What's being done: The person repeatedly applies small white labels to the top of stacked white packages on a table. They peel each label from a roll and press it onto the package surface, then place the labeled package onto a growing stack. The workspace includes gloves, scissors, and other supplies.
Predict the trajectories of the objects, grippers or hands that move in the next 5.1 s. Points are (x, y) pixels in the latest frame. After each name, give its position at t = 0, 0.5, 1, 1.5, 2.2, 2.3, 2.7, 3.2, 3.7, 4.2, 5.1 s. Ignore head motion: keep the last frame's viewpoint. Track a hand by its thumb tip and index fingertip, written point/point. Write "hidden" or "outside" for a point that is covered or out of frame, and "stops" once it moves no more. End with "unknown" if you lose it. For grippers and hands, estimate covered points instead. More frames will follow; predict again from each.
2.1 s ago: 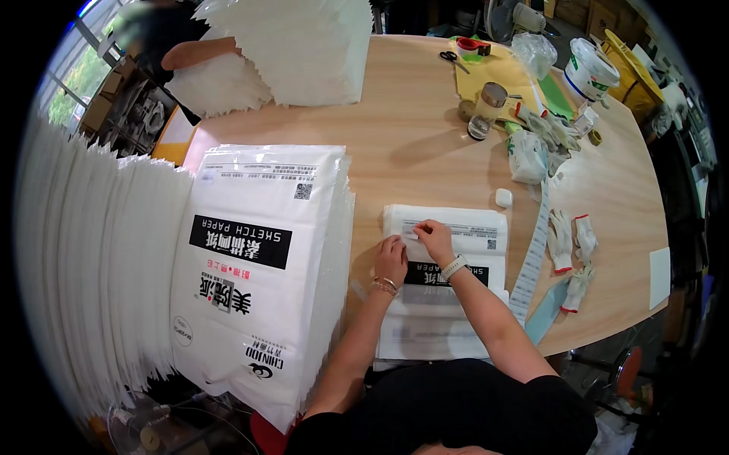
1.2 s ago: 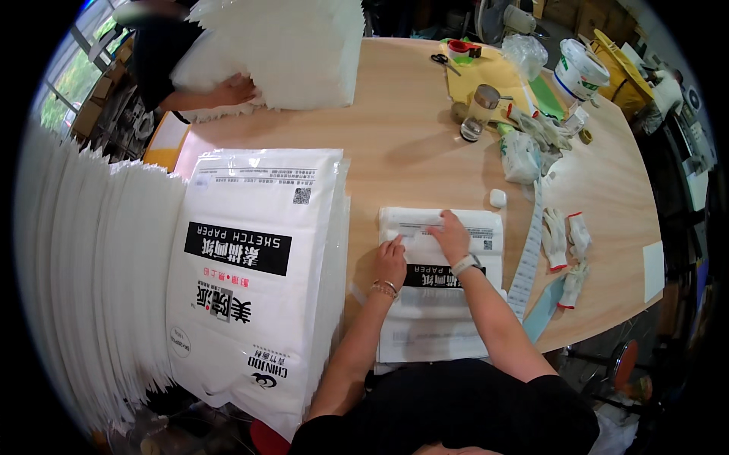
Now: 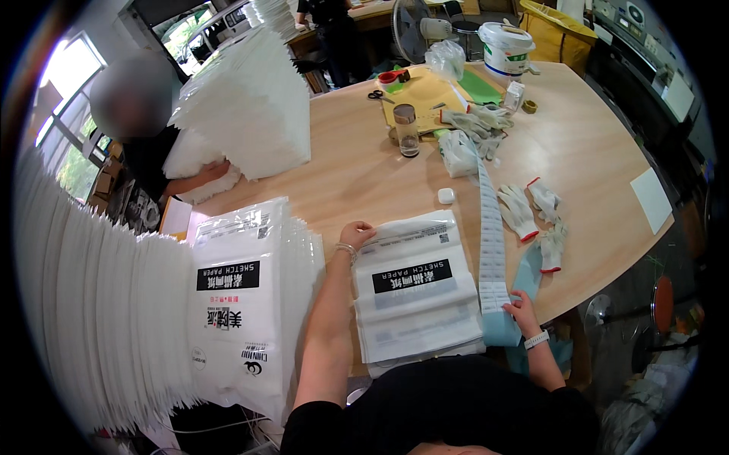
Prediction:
long strip of white labels on blue backing: (492, 262) (493, 263) (497, 259) (494, 260) (491, 239) (491, 239) (491, 239) (491, 239) (491, 239) (496, 267) (499, 255)
small white label: hidden hidden hidden (521, 282) (374, 247) (369, 248) (367, 251) (364, 249) (367, 248) (367, 248) hidden
white sketch paper bag: (412, 275) (412, 274) (416, 319) (416, 319) (416, 319) (416, 319) (416, 319) (416, 319) (416, 319) (416, 319) hidden
white sketch paper bag: hidden hidden (410, 279) (410, 279) (410, 279) (410, 279) (410, 279) (410, 279) (410, 279) (414, 279) (417, 315)
left hand: (376, 232)/(371, 231) (379, 250)/(378, 250) (474, 279)/(473, 291) (481, 273)/(480, 279) (369, 268)/(365, 256) (369, 268)/(366, 259) (370, 268)/(369, 261) (371, 268)/(369, 255) (372, 266)/(371, 255) (366, 242)/(361, 234) (472, 293)/(476, 297)
right hand: (504, 306)/(510, 293) (508, 306)/(510, 291) (511, 298)/(512, 283) (527, 290)/(527, 286) (386, 247)/(387, 245) (383, 247)/(384, 246) (378, 249)/(380, 247) (378, 249)/(380, 247) (395, 235)/(402, 219) (521, 307)/(526, 305) (517, 285)/(515, 277)

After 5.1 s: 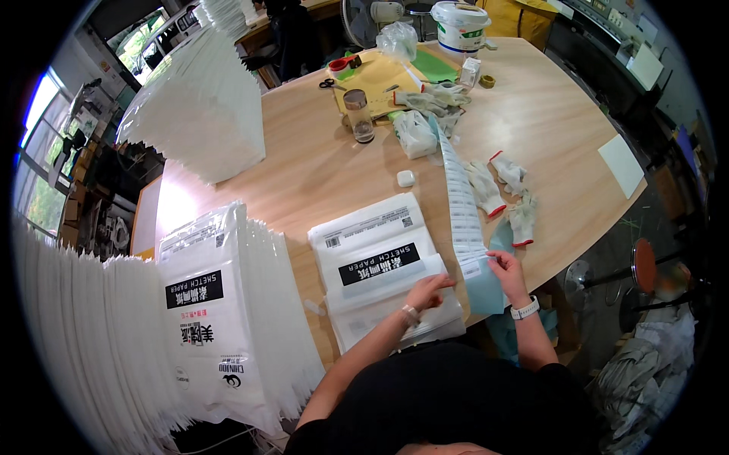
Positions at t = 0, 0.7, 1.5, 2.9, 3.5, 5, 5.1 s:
long strip of white labels on blue backing: (467, 233) (470, 229) (458, 218) (458, 218) (467, 245) (421, 215) (421, 215)
small white label: hidden (472, 270) (341, 244) (342, 240) hidden hidden hidden
white sketch paper bag: (379, 263) (379, 263) (379, 263) (385, 265) (377, 263) (388, 307) (388, 307)
left hand: (443, 275)/(448, 279) (470, 264)/(467, 272) (339, 262)/(335, 256) (335, 234)/(329, 228) (336, 256)/(330, 255) stops
right hand: (490, 262)/(486, 254) (481, 280)/(482, 277) (343, 239)/(345, 237) (458, 238)/(461, 232) (488, 285)/(492, 287) (353, 234)/(354, 233) (349, 235)/(350, 234)

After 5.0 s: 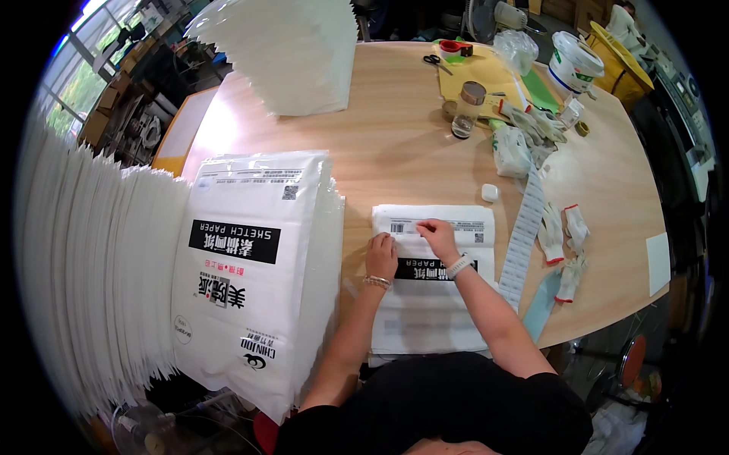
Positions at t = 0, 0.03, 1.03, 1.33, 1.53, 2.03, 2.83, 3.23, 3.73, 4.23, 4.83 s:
long strip of white labels on blue backing: (518, 253) (518, 253) (518, 253) (518, 253) (518, 253) (515, 271) (534, 268) (518, 263) (509, 247) stops
small white label: hidden hidden hidden hidden hidden hidden hidden (526, 305) (416, 232) (400, 232) (401, 233)
white sketch paper bag: (431, 268) (431, 268) (431, 268) (431, 268) (436, 270) (434, 267) (428, 311) stops
left hand: (394, 248)/(394, 240) (392, 249)/(393, 240) (395, 252)/(397, 244) (393, 242)/(394, 236) (395, 218)/(394, 208) (396, 222)/(391, 216) (515, 295)/(509, 299) (514, 297)/(510, 299) (389, 247)/(389, 240) (391, 248)/(392, 241) (393, 250)/(396, 244)
right hand: (420, 228)/(420, 227) (415, 227)/(415, 226) (401, 229)/(405, 224) (431, 220)/(444, 209) (489, 247)/(496, 242) (517, 319)/(518, 320) (530, 310)/(534, 303) (529, 317)/(532, 313) (424, 232)/(425, 231) (406, 228)/(407, 228) (403, 228)/(408, 226)

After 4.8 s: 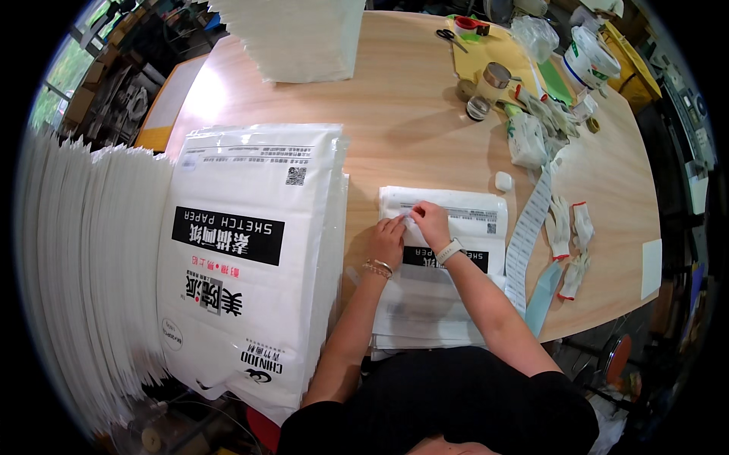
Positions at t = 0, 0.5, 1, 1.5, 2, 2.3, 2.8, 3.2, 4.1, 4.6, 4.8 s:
long strip of white labels on blue backing: (521, 246) (521, 246) (517, 267) (517, 269) (527, 260) (529, 255) (527, 244) stops
small white label: hidden hidden hidden hidden hidden (535, 303) (449, 226) (407, 214) stops
white sketch paper bag: (435, 258) (443, 255) (438, 252) (449, 248) (436, 303) stops
left hand: (399, 234)/(403, 228) (405, 199)/(403, 188) (412, 195)/(407, 192) (415, 253)/(413, 252) (507, 286)/(498, 292) (525, 285)/(512, 289) (404, 229)/(405, 221) (395, 229)/(398, 217) (397, 232)/(401, 216) (397, 234)/(400, 216) (398, 213)/(398, 197)
right hand: (411, 211)/(416, 209) (506, 247)/(512, 245) (521, 312)/(523, 310) (517, 304)/(519, 296) (534, 305)/(536, 294) (542, 311)/(545, 308) (460, 229)/(460, 226) (415, 210)/(415, 208) (413, 208)/(414, 207) (414, 208)/(426, 199) (462, 215)/(472, 210)

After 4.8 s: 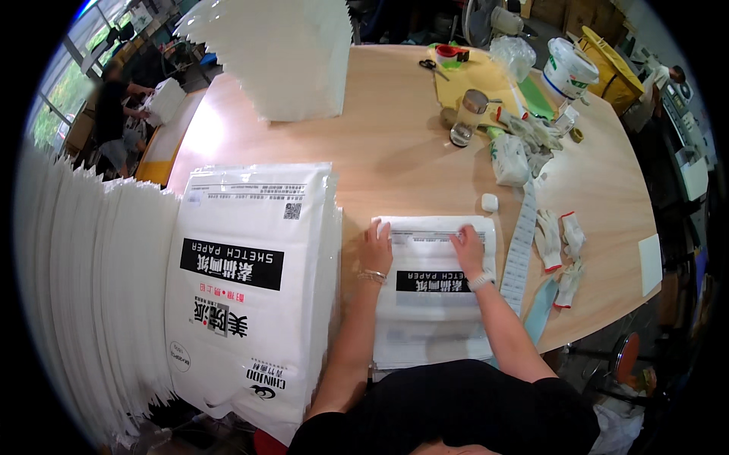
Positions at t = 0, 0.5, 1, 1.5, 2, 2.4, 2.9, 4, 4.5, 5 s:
long strip of white labels on blue backing: (518, 259) (510, 275) (509, 283) (521, 283) (526, 277) (521, 272) (516, 264) stops
small white label: hidden hidden hidden hidden hidden (530, 314) (429, 243) (399, 239) stops
white sketch paper bag: (434, 282) (435, 277) (442, 280) (436, 330) (432, 325) stops
left hand: (390, 242)/(389, 226) (403, 225)/(395, 221) (405, 232)/(406, 230) (431, 355)/(431, 343) (514, 308)/(509, 309) (513, 305)/(506, 310) (402, 259)/(405, 240) (389, 257)/(390, 242) (388, 259)/(392, 244) (390, 229)/(386, 219)
right hand: (452, 238)/(461, 233) (529, 319)/(531, 320) (513, 323)/(515, 327) (526, 320)/(529, 314) (525, 323)/(529, 314) (535, 326)/(539, 324) (439, 243)/(438, 242) (406, 236)/(407, 235) (405, 238)/(412, 230) (520, 291)/(524, 288)

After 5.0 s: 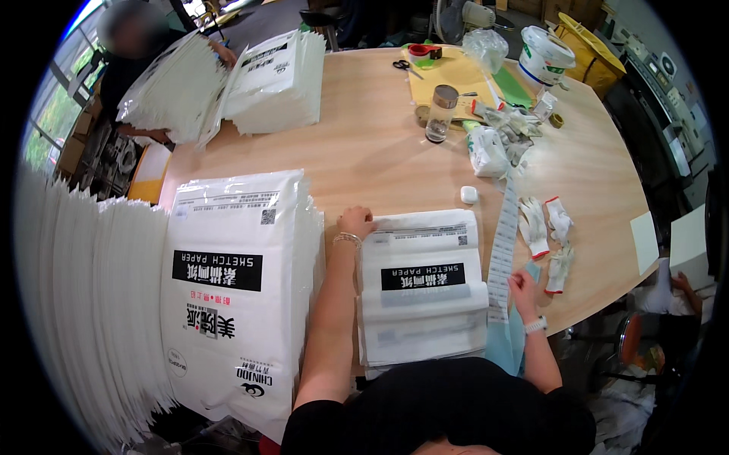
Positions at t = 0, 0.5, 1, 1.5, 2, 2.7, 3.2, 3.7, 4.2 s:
long strip of white labels on blue backing: (500, 267) (504, 278) (504, 275) (509, 263) (511, 265) (498, 243) stops
small white label: hidden hidden hidden hidden hidden (445, 254) (383, 238) stops
white sketch paper bag: (423, 276) (421, 274) (428, 262) (424, 319) stops
left hand: (373, 229)/(368, 220) (378, 220)/(372, 219) (388, 266)/(385, 264) (452, 314)/(449, 310) (508, 291)/(496, 297) (389, 258)/(390, 248) (372, 257)/(370, 240) (372, 257)/(373, 249) (374, 259)/(377, 245)
right hand: (508, 280)/(512, 277) (506, 327)/(509, 325) (504, 312)/(504, 303) (520, 303)/(520, 293) (526, 309)/(526, 304) (455, 256)/(454, 253) (389, 235)/(390, 234) stops

